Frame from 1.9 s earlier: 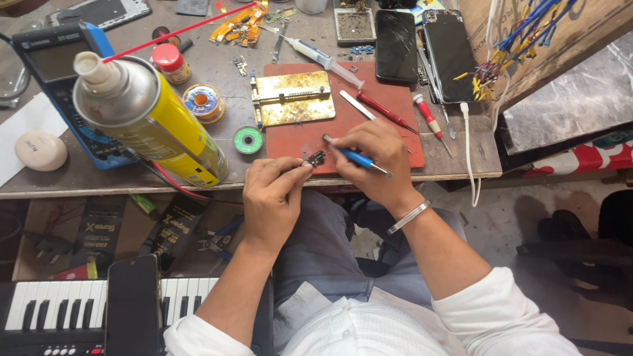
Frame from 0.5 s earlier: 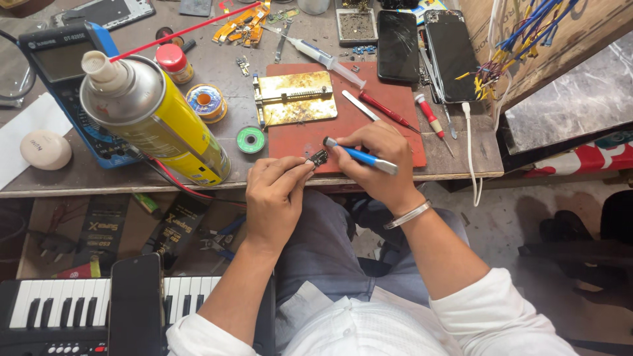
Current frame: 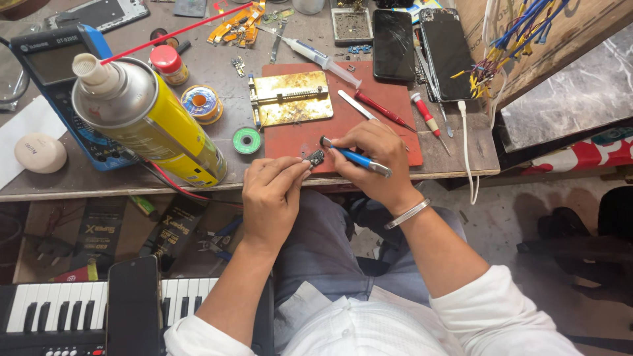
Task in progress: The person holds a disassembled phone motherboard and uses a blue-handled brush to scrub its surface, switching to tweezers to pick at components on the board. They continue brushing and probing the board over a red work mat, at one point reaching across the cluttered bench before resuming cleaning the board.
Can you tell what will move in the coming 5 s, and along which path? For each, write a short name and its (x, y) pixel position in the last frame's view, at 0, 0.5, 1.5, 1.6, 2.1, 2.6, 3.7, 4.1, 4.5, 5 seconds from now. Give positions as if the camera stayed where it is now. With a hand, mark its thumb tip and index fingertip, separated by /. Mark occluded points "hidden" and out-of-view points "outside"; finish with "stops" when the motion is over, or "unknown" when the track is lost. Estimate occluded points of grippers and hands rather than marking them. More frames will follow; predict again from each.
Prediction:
small black circuit board: (315, 159) (315, 159) (314, 159) (315, 158) (316, 159) (316, 161) (316, 166) (317, 173) (315, 173) (310, 161)
blue-handled brush: (356, 158) (356, 158) (360, 157) (362, 162) (370, 159) (359, 162) (356, 159) (352, 163) (354, 163) (361, 150)
left hand: (306, 172)/(306, 163) (307, 172)/(307, 163) (306, 173)/(306, 165) (306, 173)/(306, 165) (306, 174)/(307, 166) (306, 174)/(306, 166) (305, 175)/(302, 168) (299, 179)/(298, 181) (299, 179)/(297, 180) (305, 174)/(296, 167)
right hand: (333, 155)/(339, 146) (332, 155)/(338, 148) (337, 154)/(340, 145) (338, 156)/(339, 148) (342, 154)/(345, 148) (337, 158)/(340, 148) (335, 166)/(327, 151) (334, 169)/(327, 159) (335, 168)/(328, 160) (338, 159)/(335, 143)

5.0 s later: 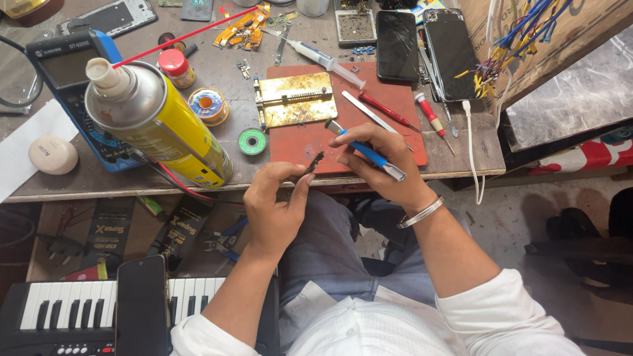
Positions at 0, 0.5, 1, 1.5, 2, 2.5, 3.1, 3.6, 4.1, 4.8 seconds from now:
blue-handled brush: (366, 150) (372, 168) (365, 181) (374, 152) (371, 157) (366, 159) stops
left hand: (310, 175)/(301, 168) (316, 177)/(296, 153) (323, 180)/(302, 153) (311, 175)/(302, 159) stops
right hand: (342, 159)/(339, 143) (339, 168)/(350, 154) (338, 183)/(350, 163) (348, 159)/(353, 139) (345, 163)/(348, 145) (338, 166)/(342, 147) (339, 165)/(341, 147) stops

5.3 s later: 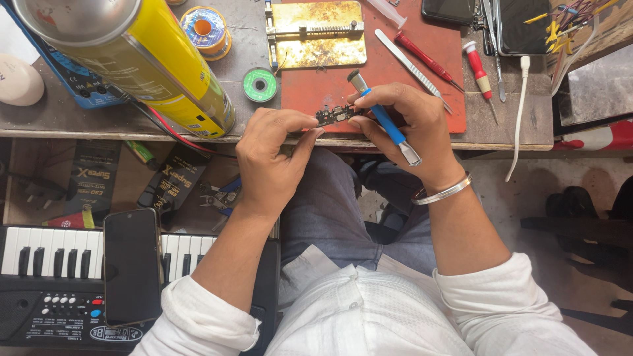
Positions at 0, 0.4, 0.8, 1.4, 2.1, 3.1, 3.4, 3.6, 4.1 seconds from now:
blue-handled brush: (385, 118) (384, 119) (383, 119) (385, 118) (387, 117) (391, 116) (393, 111) (389, 124) (388, 141)
left hand: (319, 129)/(311, 122) (317, 130)/(313, 125) (318, 130)/(312, 117) (318, 129)/(312, 113) (319, 129)/(314, 109) (334, 148)/(333, 130) (336, 146)/(328, 134) stops
right hand: (356, 120)/(362, 101) (356, 120)/(361, 101) (356, 119)/(361, 102) (357, 117)/(362, 101) (363, 114)/(366, 99) (366, 111)/(368, 98) (365, 113)/(375, 94) (359, 118)/(366, 104) (353, 137)/(360, 120)

